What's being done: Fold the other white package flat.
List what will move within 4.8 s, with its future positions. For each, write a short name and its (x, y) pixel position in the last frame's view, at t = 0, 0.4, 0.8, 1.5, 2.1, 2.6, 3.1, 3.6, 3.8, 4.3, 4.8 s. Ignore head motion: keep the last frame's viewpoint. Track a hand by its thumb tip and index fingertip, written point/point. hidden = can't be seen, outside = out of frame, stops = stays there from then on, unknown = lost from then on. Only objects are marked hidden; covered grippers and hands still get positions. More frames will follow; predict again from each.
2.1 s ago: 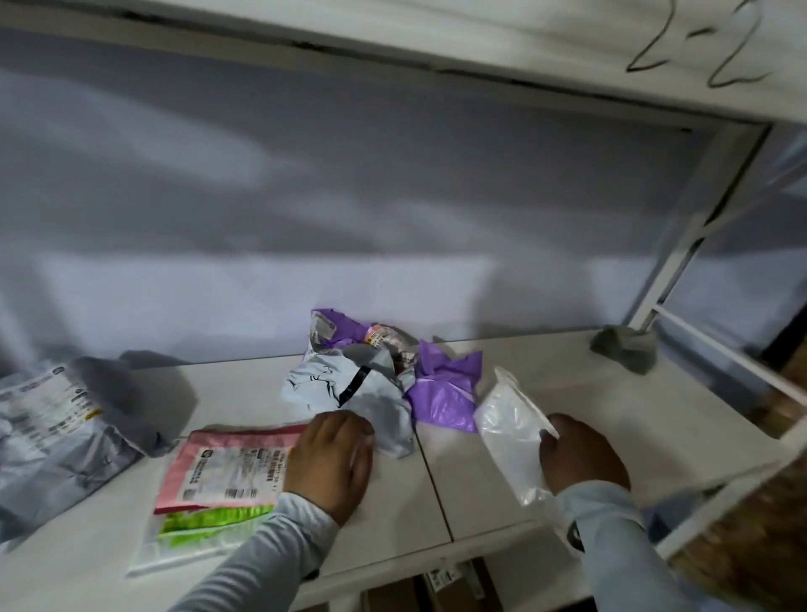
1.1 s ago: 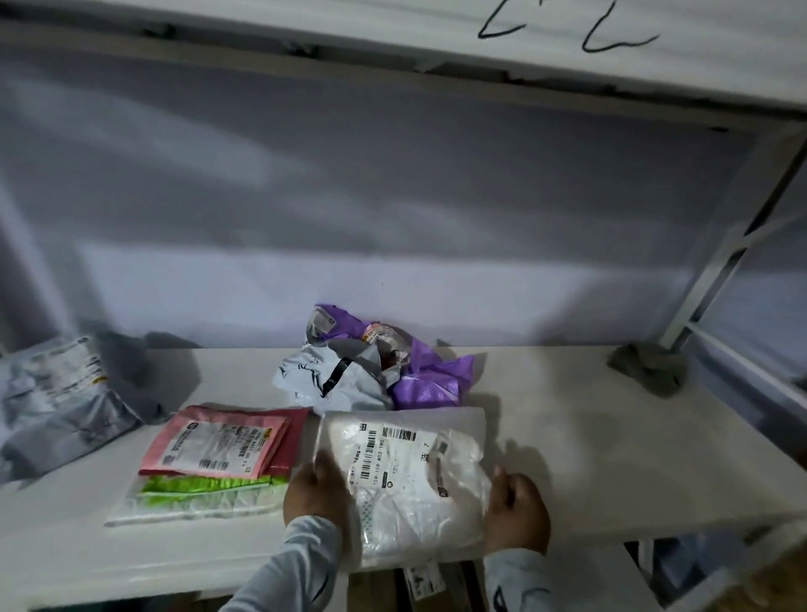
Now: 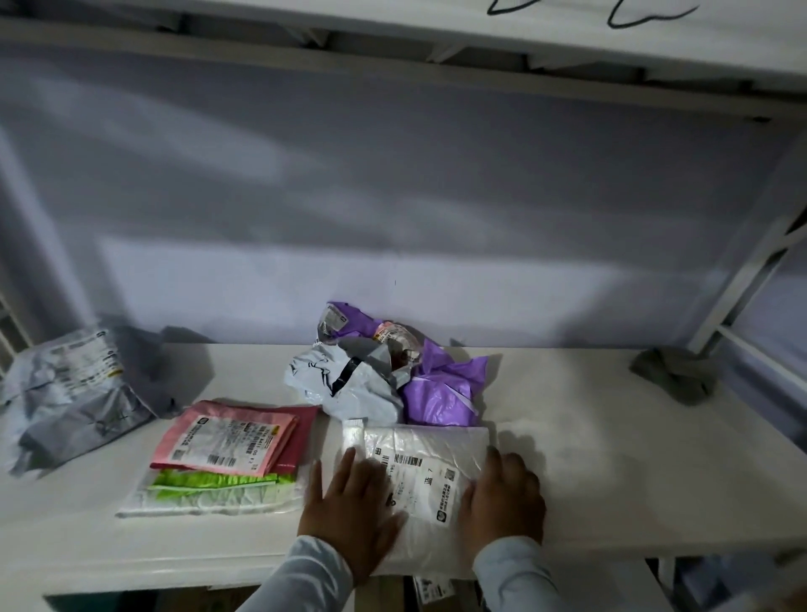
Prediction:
left hand: (397, 514)/(378, 493) (398, 530)/(383, 496) (401, 496)/(402, 471) (388, 472)/(390, 434) (381, 469)/(365, 429) (367, 462)/(362, 426) (398, 488)/(379, 453) (402, 556)/(398, 458) (403, 563)/(395, 458) (402, 562)/(398, 453) (368, 472)/(345, 460)
right hand: (469, 490)/(488, 460) (371, 494)/(359, 465) (398, 492)/(390, 462) (456, 474)/(449, 430) (383, 485)/(398, 474) (373, 514)/(367, 489) (419, 524)/(419, 462) (422, 579)/(431, 465) (394, 543)/(412, 455) (419, 486)/(411, 440) (440, 468)/(440, 452)

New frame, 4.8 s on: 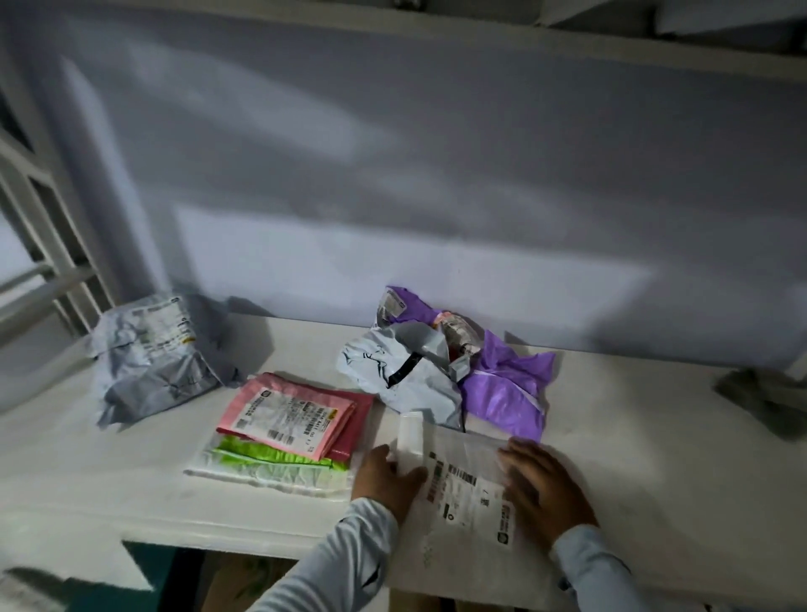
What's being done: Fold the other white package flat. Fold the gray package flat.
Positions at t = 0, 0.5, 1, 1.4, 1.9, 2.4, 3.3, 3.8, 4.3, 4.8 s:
white padded package: (473, 507) (316, 394) (166, 367) (142, 371) (178, 452) (291, 447) (267, 441) stops
stack of pink, red, green and white mailers: (286, 434) (286, 434) (288, 428) (296, 426) (342, 353) (275, 427) (270, 421) stops
gray package with black strip: (403, 371) (403, 371) (403, 371) (403, 371) (403, 371) (403, 371) (392, 368) (412, 430) (471, 487) (470, 475)
left hand: (425, 469)/(400, 451) (267, 386)/(263, 385) (124, 366)/(125, 371) (101, 372)/(106, 377) (160, 419)/(159, 427) (220, 402)/(246, 430) (255, 399)/(212, 382) (357, 380)/(362, 387) (448, 425)/(448, 423) (396, 424)/(396, 447)
right hand: (501, 474)/(498, 456) (433, 450)/(443, 436) (253, 469)/(288, 393) (291, 438)/(295, 418) (339, 382)/(349, 351) (280, 454)/(282, 434) (419, 404)/(432, 383) (488, 432)/(481, 393) (527, 454)/(535, 408) (543, 481)/(540, 488)

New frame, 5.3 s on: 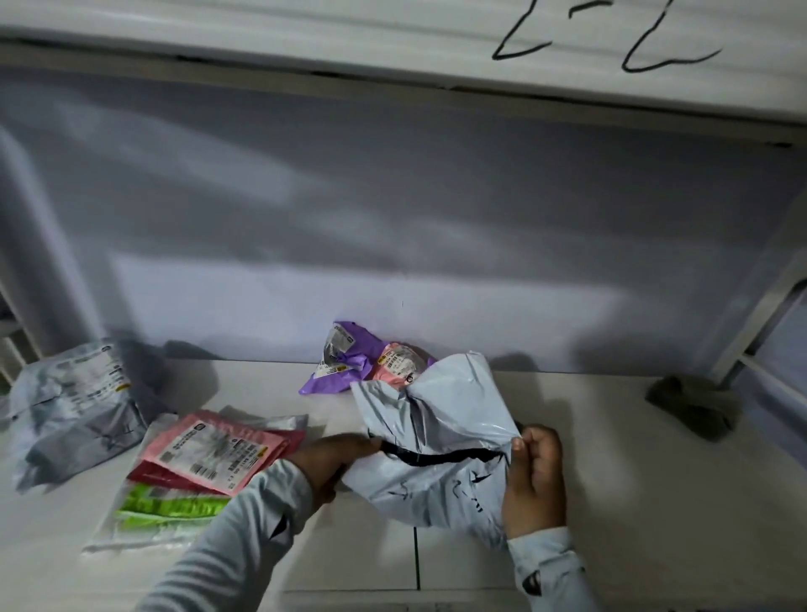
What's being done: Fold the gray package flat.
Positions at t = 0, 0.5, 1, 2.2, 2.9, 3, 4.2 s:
gray package with black strip: (435, 448) (441, 449) (424, 473) (459, 539) (453, 528) stops
left hand: (388, 439)/(383, 454) (381, 438)/(361, 454) (366, 466)/(361, 479) (363, 534)/(353, 490) (452, 517)/(444, 460) (451, 517)/(441, 459) (419, 503)/(410, 458)
right hand: (522, 439)/(515, 438) (536, 449)/(532, 449) (499, 483)/(509, 475) (565, 595)/(578, 586) (459, 501)/(450, 482) (462, 498)/(452, 475) (442, 484)/(481, 453)

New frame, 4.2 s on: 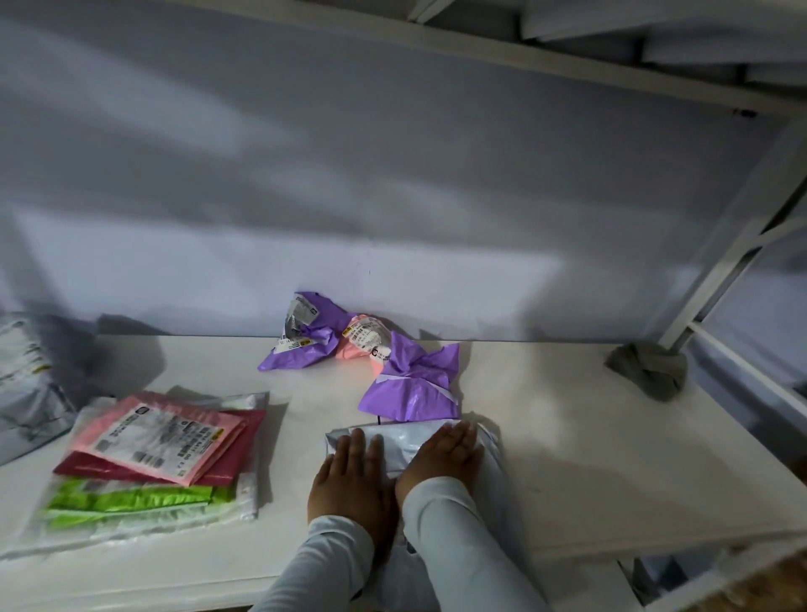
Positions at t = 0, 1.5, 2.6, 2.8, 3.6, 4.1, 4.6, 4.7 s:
stack of pink, red, green and white mailers: (151, 457) (151, 457) (151, 457) (151, 457) (151, 457) (151, 457) (198, 450) (193, 450)
gray package with black strip: (422, 505) (417, 517) (409, 511) (408, 510) (412, 509) (260, 489) outside outside
left hand: (390, 478)/(379, 432) (363, 475)/(362, 423) (365, 493)/(358, 466) (363, 494)/(358, 468) (365, 451)/(355, 464) (206, 408)/(243, 422) outside outside
right hand: (412, 457)/(452, 423) (449, 546)/(462, 488) (427, 444)/(431, 416) (438, 434)/(444, 417) (487, 484)/(486, 493) (381, 446)/(371, 452) (57, 553)/(127, 417) (59, 556)/(127, 416)

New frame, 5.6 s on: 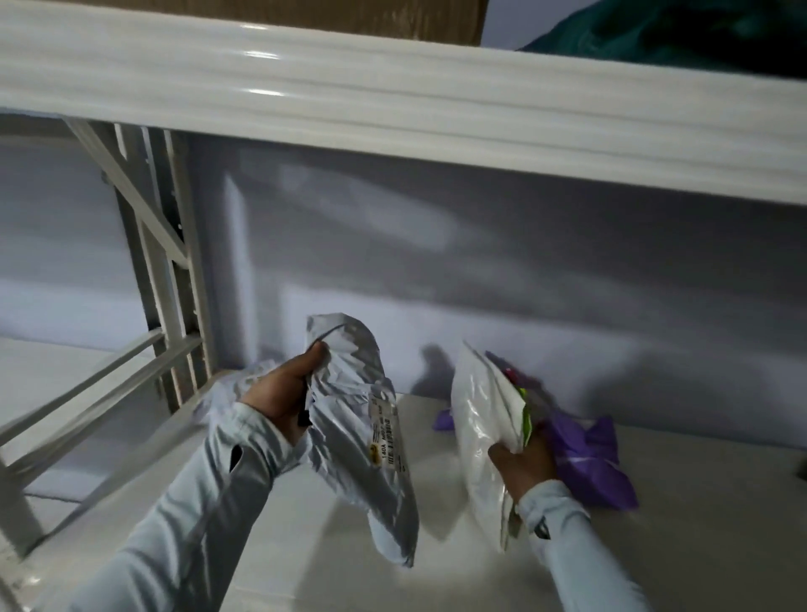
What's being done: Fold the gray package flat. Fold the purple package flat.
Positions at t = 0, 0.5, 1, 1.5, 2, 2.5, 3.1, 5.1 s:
white padded package: (483, 444) (469, 401) (380, 513) (392, 518) stops
stack of pink, red, green and white mailers: (511, 410) (490, 402) (374, 496) (375, 487) (363, 495) stops
gray package with black strip: (359, 429) (378, 504) (312, 540) (378, 552) stops
purple package: (589, 461) (589, 461) (589, 461) (589, 461) (584, 461) (604, 513) (583, 574) (576, 577)
left hand: (327, 348)/(363, 365) (324, 438)/(329, 444) (281, 456)/(271, 464) (423, 466)/(408, 429) (496, 471)/(489, 464) (581, 456)/(580, 483) (532, 534)/(515, 515) unknown
right hand: (485, 449)/(500, 425) (486, 436)/(492, 394) (360, 582)/(364, 504) (503, 492)/(500, 470) (585, 555)/(572, 512) (640, 476)/(604, 474) (649, 528)/(647, 536) (572, 544)/(549, 511)

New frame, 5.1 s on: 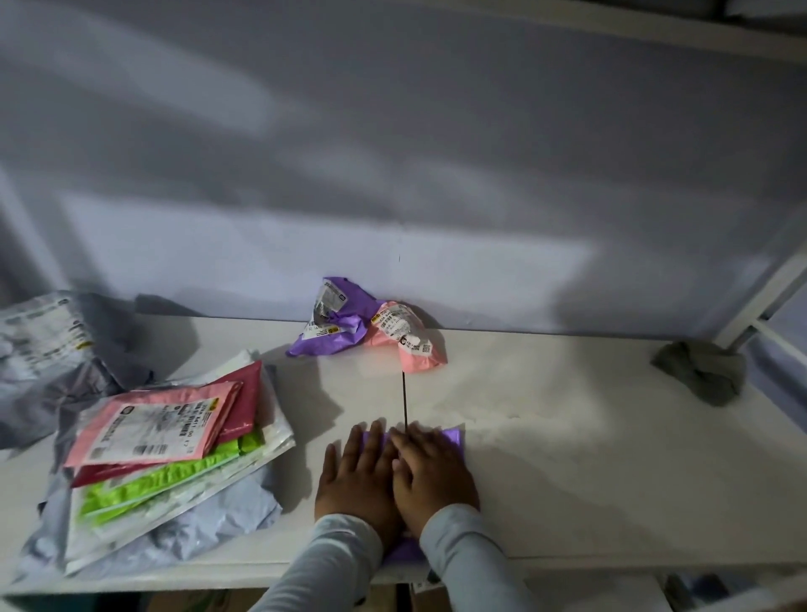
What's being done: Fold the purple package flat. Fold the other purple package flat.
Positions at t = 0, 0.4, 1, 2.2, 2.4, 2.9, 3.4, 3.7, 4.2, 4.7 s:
purple package: (406, 490) (406, 499) (412, 486) (123, 417) (148, 426) (158, 428) (161, 429) (160, 426) (154, 423) (138, 434)
purple package: (333, 319) (333, 319) (333, 319) (333, 319) (333, 319) (333, 319) (333, 319) (332, 320) (339, 330) (383, 405)
right hand: (396, 461)/(390, 428) (429, 456)/(424, 425) (447, 462)/(456, 456) (183, 412)/(203, 370) (179, 436)/(198, 428) (177, 432)/(195, 406) (246, 359)/(232, 365) (342, 325)/(349, 336) (365, 323)/(369, 315) (435, 362)/(428, 354)

